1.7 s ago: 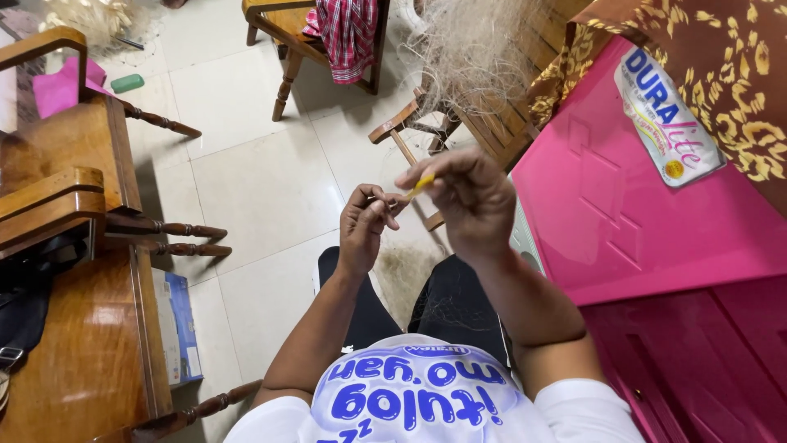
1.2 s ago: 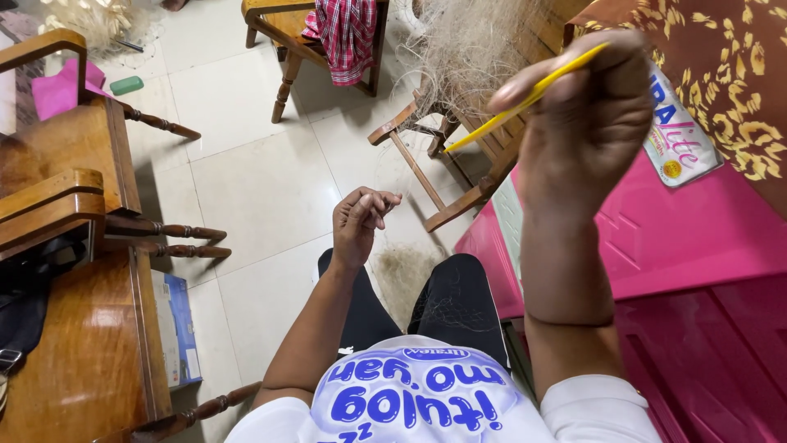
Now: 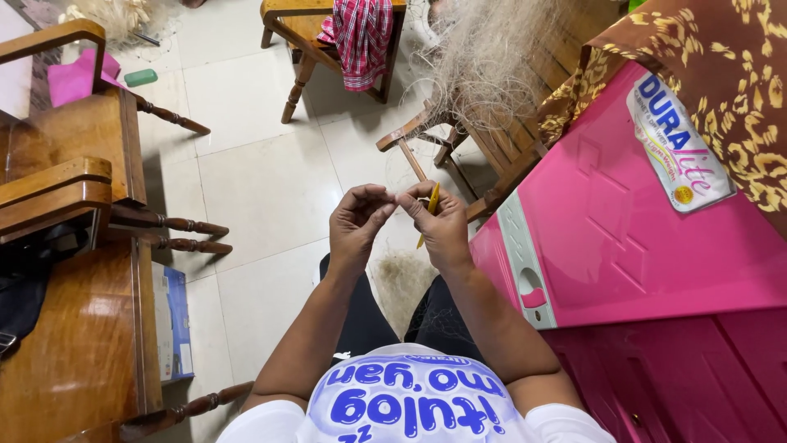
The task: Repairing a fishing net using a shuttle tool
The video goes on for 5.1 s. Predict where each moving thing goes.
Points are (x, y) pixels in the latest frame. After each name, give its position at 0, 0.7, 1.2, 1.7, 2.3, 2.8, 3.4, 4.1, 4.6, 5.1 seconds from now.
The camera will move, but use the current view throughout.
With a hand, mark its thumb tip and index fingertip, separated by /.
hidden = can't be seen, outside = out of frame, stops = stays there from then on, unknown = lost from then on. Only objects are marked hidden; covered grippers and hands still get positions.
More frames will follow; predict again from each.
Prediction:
yellow netting shuttle: (429, 212) (442, 206) (426, 195) (414, 164) (331, 118) (338, 157) (346, 199) (434, 89) (425, 115) (420, 127)
translucent fishing net: (489, 64) (499, 55) (508, 23) outside (474, 25) (477, 25) (486, 34) (503, 20) (492, 44) (484, 60)
left hand: (390, 208)/(382, 190) (354, 191)/(355, 198) (290, 185)/(301, 196) (289, 177)/(290, 185) (315, 193)/(322, 194) (322, 198)/(331, 202) (340, 181)/(344, 186) (370, 194)/(371, 196) (367, 208)/(373, 193) (369, 202)/(372, 207)
right hand: (398, 194)/(402, 195) (414, 184)/(419, 186) (387, 189)/(393, 190) (415, 175)/(405, 164) (312, 156)/(319, 161) (333, 184)/(334, 191) (342, 216)/(338, 216) (432, 86)/(456, 70) (418, 113)/(437, 104) (417, 130)/(434, 118)

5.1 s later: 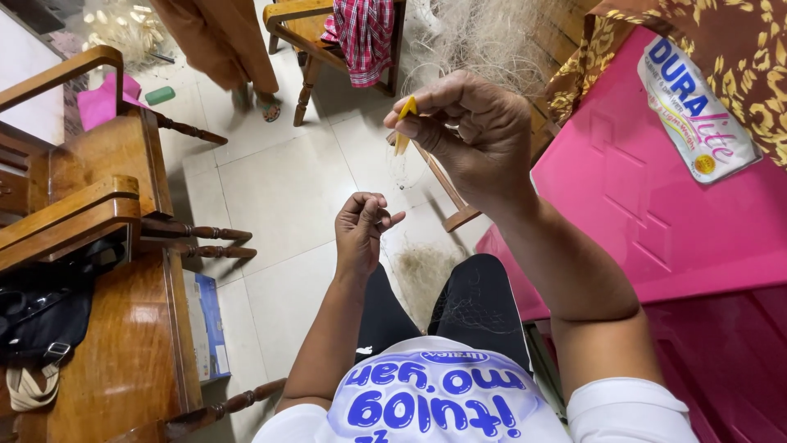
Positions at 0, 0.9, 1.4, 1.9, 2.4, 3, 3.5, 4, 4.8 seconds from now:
yellow netting shuttle: (405, 123) (445, 125) (449, 121) (439, 101) (440, 107) (449, 107) (460, 106) (443, 157) (425, 196)
translucent fishing net: (480, 43) (483, 54) (477, 35) (484, 38) (485, 49) (487, 45) (497, 29) (490, 45) (490, 47)
left hand: (374, 200)/(377, 205) (380, 213)/(385, 194) (390, 210)/(392, 203) (393, 211)/(394, 204) (397, 213)/(398, 206) (399, 210)/(396, 204) (399, 203)/(402, 205) (393, 198)/(396, 197) (399, 204)/(401, 202)
right hand: (403, 126)/(418, 112) (446, 124)/(467, 111) (451, 121)/(473, 106) (429, 98)/(455, 87) (429, 106)/(446, 94) (441, 101)/(462, 92) (456, 100)/(476, 91) (437, 157)/(437, 152) (425, 195)/(426, 190)

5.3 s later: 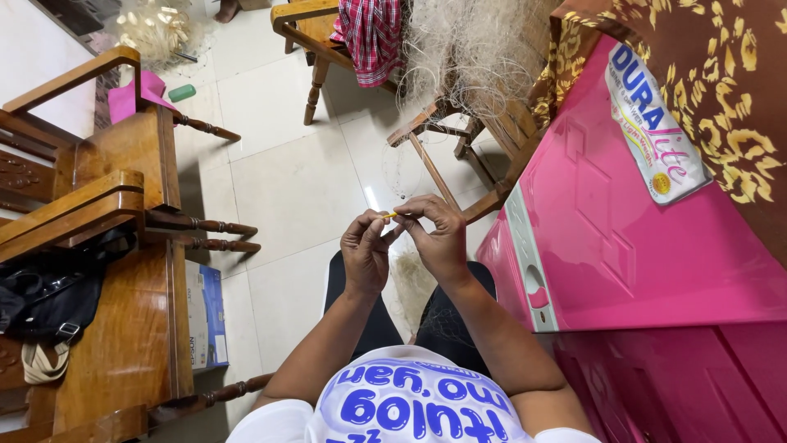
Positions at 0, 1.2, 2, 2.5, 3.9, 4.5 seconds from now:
yellow netting shuttle: (391, 215) (442, 294) (439, 266) (436, 266) (360, 222) (373, 223)
translucent fishing net: (473, 55) (464, 62) (458, 71) (461, 73) (462, 60) (460, 63)
left hand: (379, 218)/(383, 217) (378, 214)/(381, 219) (371, 218)/(381, 212) (379, 224)/(381, 223) (350, 217)/(354, 219) (358, 222)/(364, 221)
right hand: (394, 213)/(393, 210) (453, 326)/(450, 326) (407, 260)/(398, 250) (409, 255)/(398, 252) (371, 223)/(358, 218) (368, 223)/(367, 218)

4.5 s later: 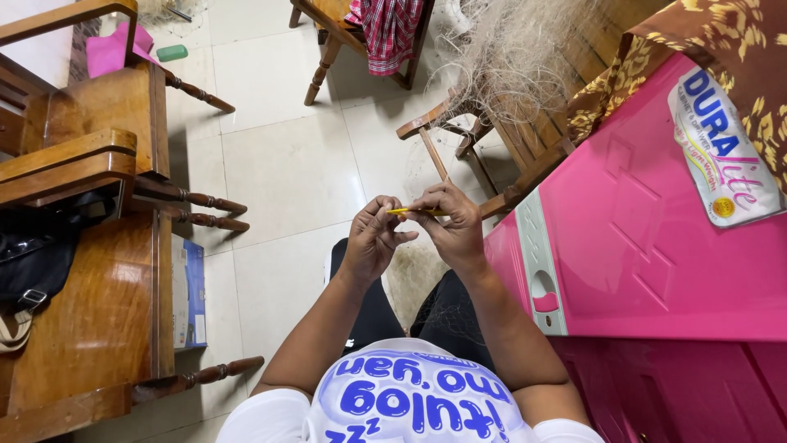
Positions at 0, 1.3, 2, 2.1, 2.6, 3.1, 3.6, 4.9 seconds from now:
yellow netting shuttle: (413, 210) (403, 225) (489, 229) (481, 235) (463, 208) (416, 220) (503, 292) (441, 209)
translucent fishing net: (516, 59) (521, 58) (516, 53) (516, 54) (520, 58) (525, 58) (519, 60) (539, 32)
left hand: (387, 208)/(392, 208) (398, 214)/(399, 216) (423, 214)/(417, 207) (417, 206)/(414, 209) (396, 198)/(413, 218) (409, 202)/(425, 223) (399, 200)/(414, 226) (370, 195)/(359, 189)
right hand: (407, 210)/(409, 204) (389, 228)/(388, 226) (503, 236)/(503, 232) (500, 245)/(498, 239) (433, 209)/(433, 209) (418, 219)/(420, 212) (504, 295)/(511, 290) (434, 199)/(428, 205)

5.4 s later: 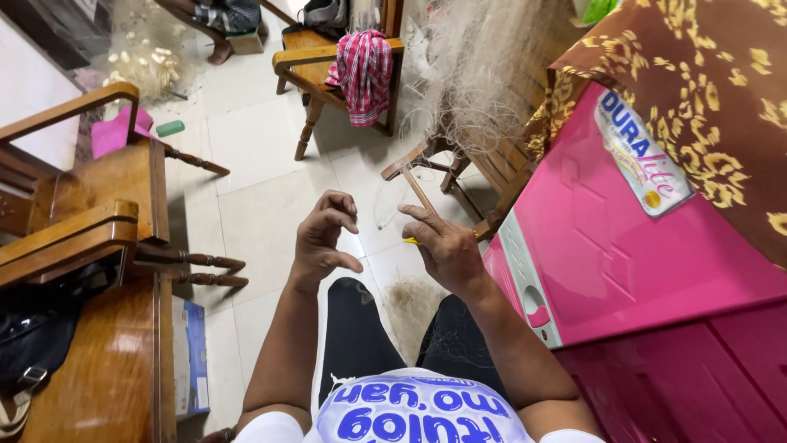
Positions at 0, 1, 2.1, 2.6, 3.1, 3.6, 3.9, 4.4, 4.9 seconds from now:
yellow netting shuttle: (414, 241) (427, 251) (427, 214) (419, 216) (371, 183) (278, 193) (362, 214) (399, 261) (377, 204)
left hand: (361, 270)/(354, 230) (304, 243)/(362, 190) (307, 253)/(370, 194) (310, 250)/(373, 194) (320, 245)/(379, 182) (327, 237)/(385, 204) (319, 239)/(373, 207) (320, 245)/(367, 217) (326, 256)/(366, 218)
right hand: (410, 232)/(404, 237) (412, 242)/(404, 246) (432, 224)/(421, 199) (426, 220)/(419, 213) (378, 184)/(381, 188) (314, 167)/(315, 190) (377, 218)/(364, 209) (388, 235)/(385, 228) (377, 215)/(377, 205)

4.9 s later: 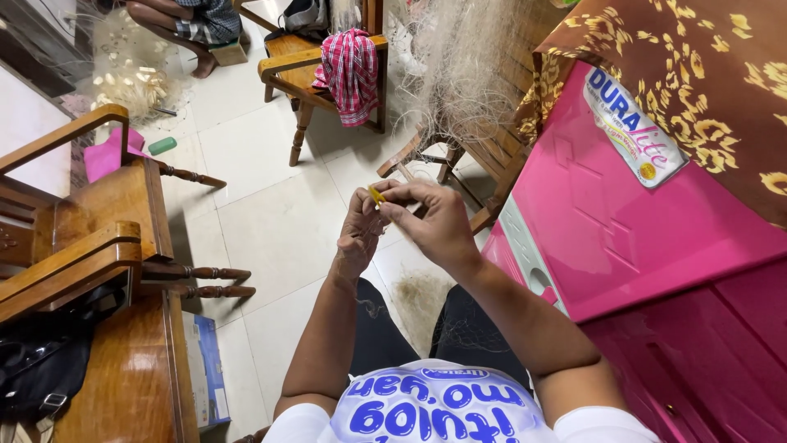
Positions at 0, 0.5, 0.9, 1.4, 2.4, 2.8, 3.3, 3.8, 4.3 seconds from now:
yellow netting shuttle: (378, 197) (318, 160) (307, 185) (450, 140) (444, 221) (430, 266) (411, 274) (422, 273) (392, 211)
translucent fishing net: (457, 74) (462, 68) (463, 70) (464, 60) (467, 84) (469, 85) (466, 88) (466, 85) (455, 69)
left hand: (332, 253)/(368, 212) (327, 252)/(383, 183) (329, 243)/(380, 179) (317, 240)/(373, 211) (304, 251)/(373, 244) (336, 260)/(371, 226) (366, 243)/(372, 235) (383, 238)/(376, 237) (348, 223)/(350, 225)
right hand: (379, 207)/(378, 197) (337, 167)/(330, 164) (314, 190)/(317, 184) (448, 149)/(459, 136) (411, 217)/(399, 216) (415, 259)/(407, 256) (390, 270)/(381, 262) (382, 283)/(377, 262) (399, 214)/(383, 201)

